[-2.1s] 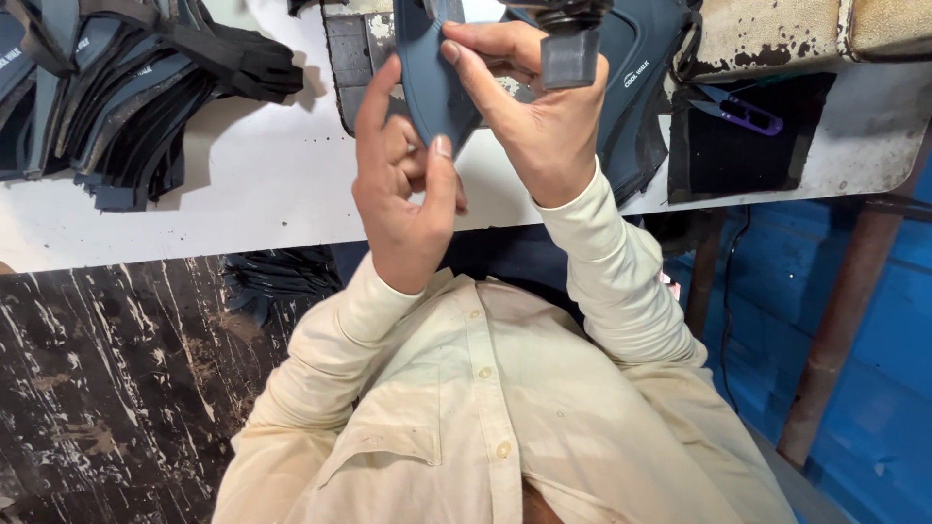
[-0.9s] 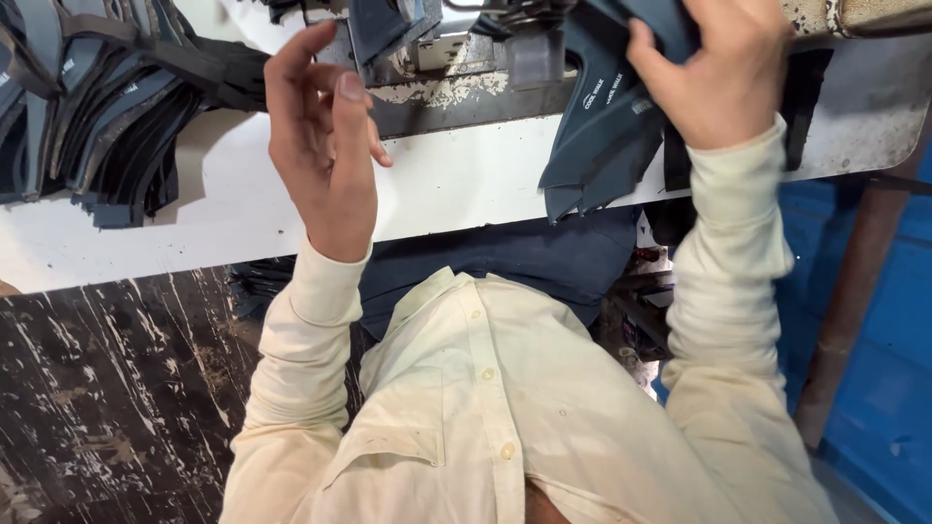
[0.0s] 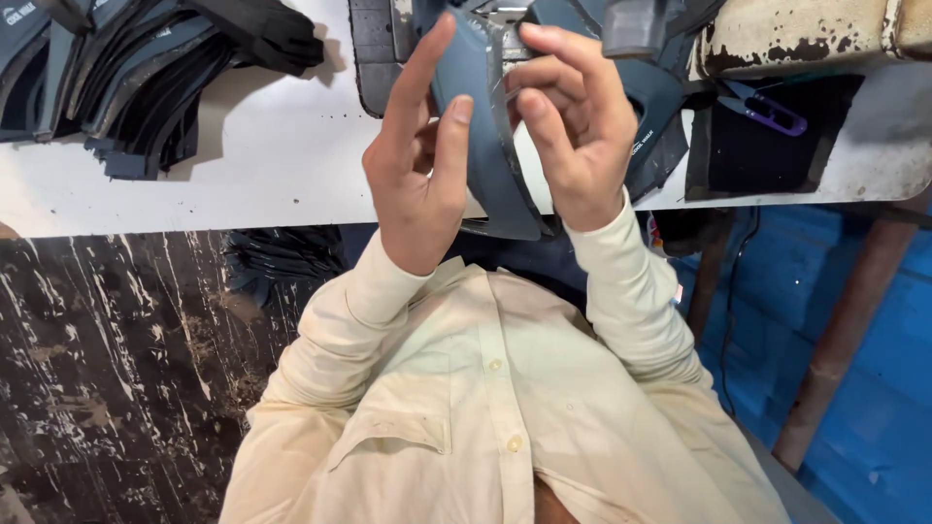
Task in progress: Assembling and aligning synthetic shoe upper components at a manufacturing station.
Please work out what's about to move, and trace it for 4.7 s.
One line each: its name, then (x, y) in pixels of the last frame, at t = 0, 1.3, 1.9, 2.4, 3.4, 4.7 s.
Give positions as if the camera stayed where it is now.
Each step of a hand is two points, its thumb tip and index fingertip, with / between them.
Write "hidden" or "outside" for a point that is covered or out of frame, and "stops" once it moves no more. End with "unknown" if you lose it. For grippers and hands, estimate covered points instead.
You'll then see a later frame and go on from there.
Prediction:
blue-grey shoe upper piece: (484, 124) (452, 40) (465, 10) outside (439, 3) (452, 47)
left hand: (463, 110)/(434, 42) (437, 22)/outside outside outside outside (441, 117)/(395, 40)
right hand: (527, 117)/(540, 52) (489, 39)/(486, 13) (586, 42)/(595, 20) unknown

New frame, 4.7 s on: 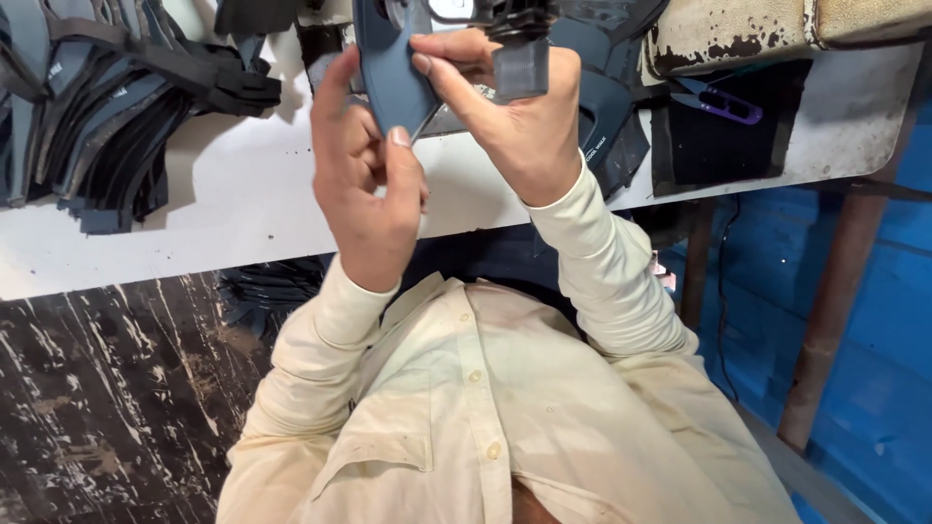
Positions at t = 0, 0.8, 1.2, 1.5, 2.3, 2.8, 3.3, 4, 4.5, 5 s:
blue-grey shoe upper piece: (396, 73) (347, 34) (359, 45) hidden hidden hidden hidden hidden hidden hidden
blue-grey shoe upper piece: (604, 102) (581, 104) (605, 128) (422, 163) (419, 129) (400, 119) (396, 55) (418, 50) (430, 46) (409, 39)
left hand: (398, 139)/(343, 71) outside (333, 79)/(325, 59) (413, 159)/(357, 93) (416, 116)/(351, 50) (393, 129)/(349, 59) (369, 21)/(364, 25) (398, 43)/(391, 26) (401, 35)/(391, 24) (375, 25)/(362, 43)
right hand: (430, 62)/(422, 36) (586, 118)/(593, 76) (587, 174)/(635, 138) (471, 187)/(489, 130) (442, 71)/(432, 41) (440, 73)/(431, 47) (433, 70)/(430, 46) (792, 104)/(800, 73) (900, 132)/(880, 134) (841, 170)/(892, 138)

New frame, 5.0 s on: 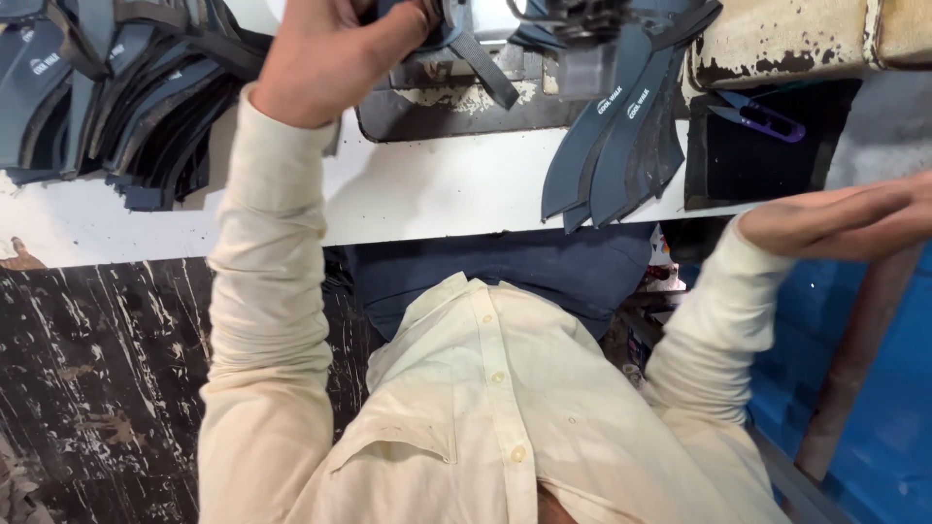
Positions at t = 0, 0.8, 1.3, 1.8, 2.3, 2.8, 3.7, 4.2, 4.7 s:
blue-grey shoe upper piece: (454, 29) (448, 122) (449, 81) (407, 26) (353, 71) (353, 71) hidden hidden hidden
blue-grey shoe upper piece: (635, 116) (635, 116) (635, 116) (653, 90) (484, 153) (473, 152) (441, 79) (472, 40) (455, 43)
left hand: (419, 13)/(404, 31) (432, 49)/(419, 15) (447, 138)/(433, 91) (395, 26)/(405, 18) (459, 142)/(419, 83) (444, 69)/(412, 10) (428, 60)/(406, 13) (445, 18)/(436, 23) (426, 11)/(423, 17)
right hand: (880, 198)/outside (470, 70)/(465, 45) (535, 40)/(539, 21) (628, 95)/(679, 65) (518, 192)/(532, 194) (484, 76)/(478, 50) (476, 69)/(473, 46) (525, 60)/(525, 35) outside

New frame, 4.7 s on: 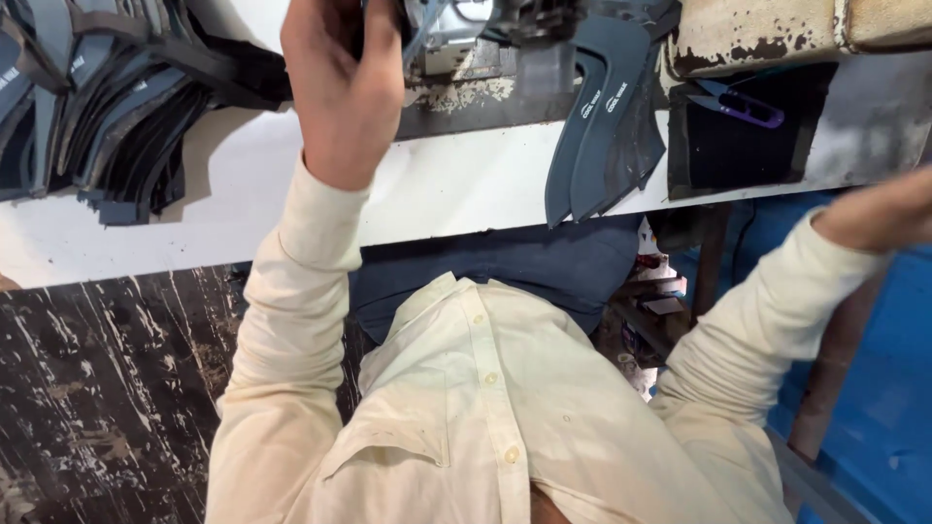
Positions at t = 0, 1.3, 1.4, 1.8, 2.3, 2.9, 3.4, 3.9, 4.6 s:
blue-grey shoe upper piece: (419, 26) (393, 46) (418, 69) (422, 118) (432, 112) (403, 48) (379, 36) (329, 83) (329, 83)
blue-grey shoe upper piece: (612, 102) (612, 102) (612, 102) (612, 102) (612, 102) (612, 102) (594, 77) (606, 71) (582, 42)
left hand: outside/(387, 2) (409, 13)/(398, 0) (410, 21)/(406, 14) (415, 60)/(403, 19) (436, 136)/(388, 72) (397, 83)/(359, 19) (356, 112)/(348, 69) (343, 182)/(328, 163) (343, 186)/(335, 167)
right hand: outside/(918, 162) (541, 105)/(552, 58) (490, 84)/(491, 48) (449, 62)/(448, 29) (451, 60)/(446, 33) (458, 66)/(452, 40) (577, 60)/(602, 6) (616, 89)/(627, 45) (585, 61)/outside

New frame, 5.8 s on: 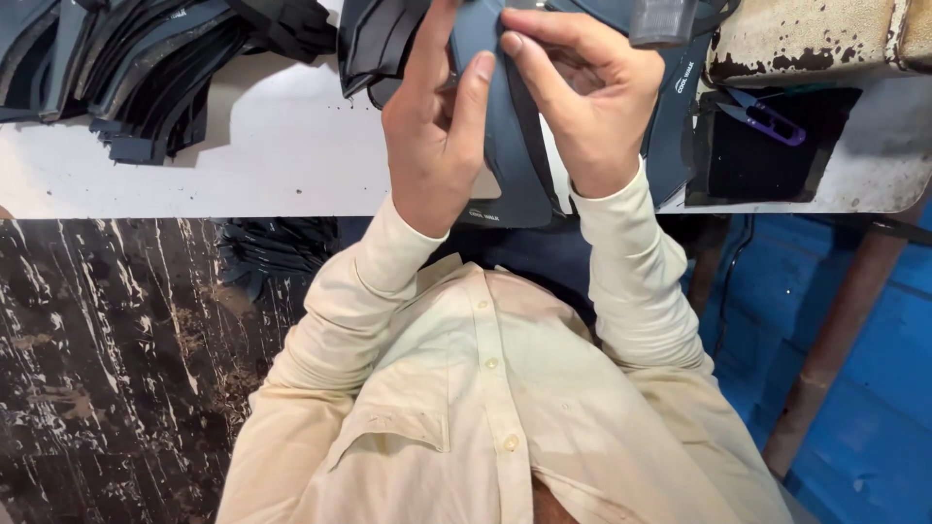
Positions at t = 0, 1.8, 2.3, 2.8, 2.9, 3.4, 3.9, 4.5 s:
blue-grey shoe upper piece: (507, 131) (483, 24) outside outside outside (491, 2) (478, 23) (498, 80)
left hand: (483, 64)/outside outside outside outside outside outside outside (486, 61)/outside
right hand: (517, 45)/(516, 14) (516, 25)/outside (559, 24)/outside outside/(914, 172) (927, 159)/outside (917, 164)/outside (632, 99)/(625, 57) (514, 26)/outside

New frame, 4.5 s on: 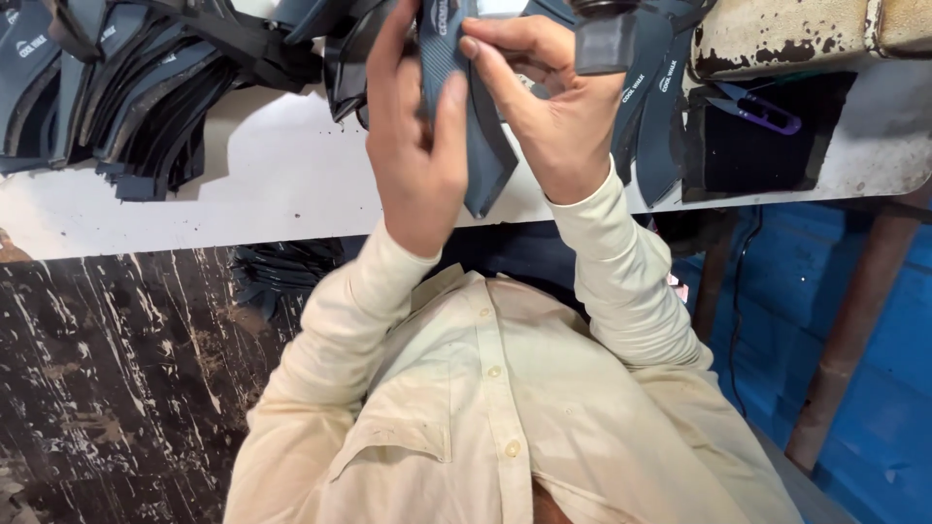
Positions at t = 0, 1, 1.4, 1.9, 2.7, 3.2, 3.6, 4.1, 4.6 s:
blue-grey shoe upper piece: (466, 102) (437, 20) (355, 63) (355, 63) hidden hidden hidden hidden hidden
blue-grey shoe upper piece: hidden (640, 121) (473, 139) (482, 127) (441, 43) (450, 16) (435, 5) outside (440, 23)
left hand: (454, 85)/(407, 26) (411, 26)/(423, 5) (450, 125)/(408, 58) (446, 66)/outside (429, 28)/outside outside outside outside (447, 2)/outside
right hand: (478, 50)/(474, 23) (611, 142)/(668, 110) (498, 152)/(535, 72) (485, 58)/(480, 30) (475, 54)/(473, 32) (560, 37)/(571, 5) unknown

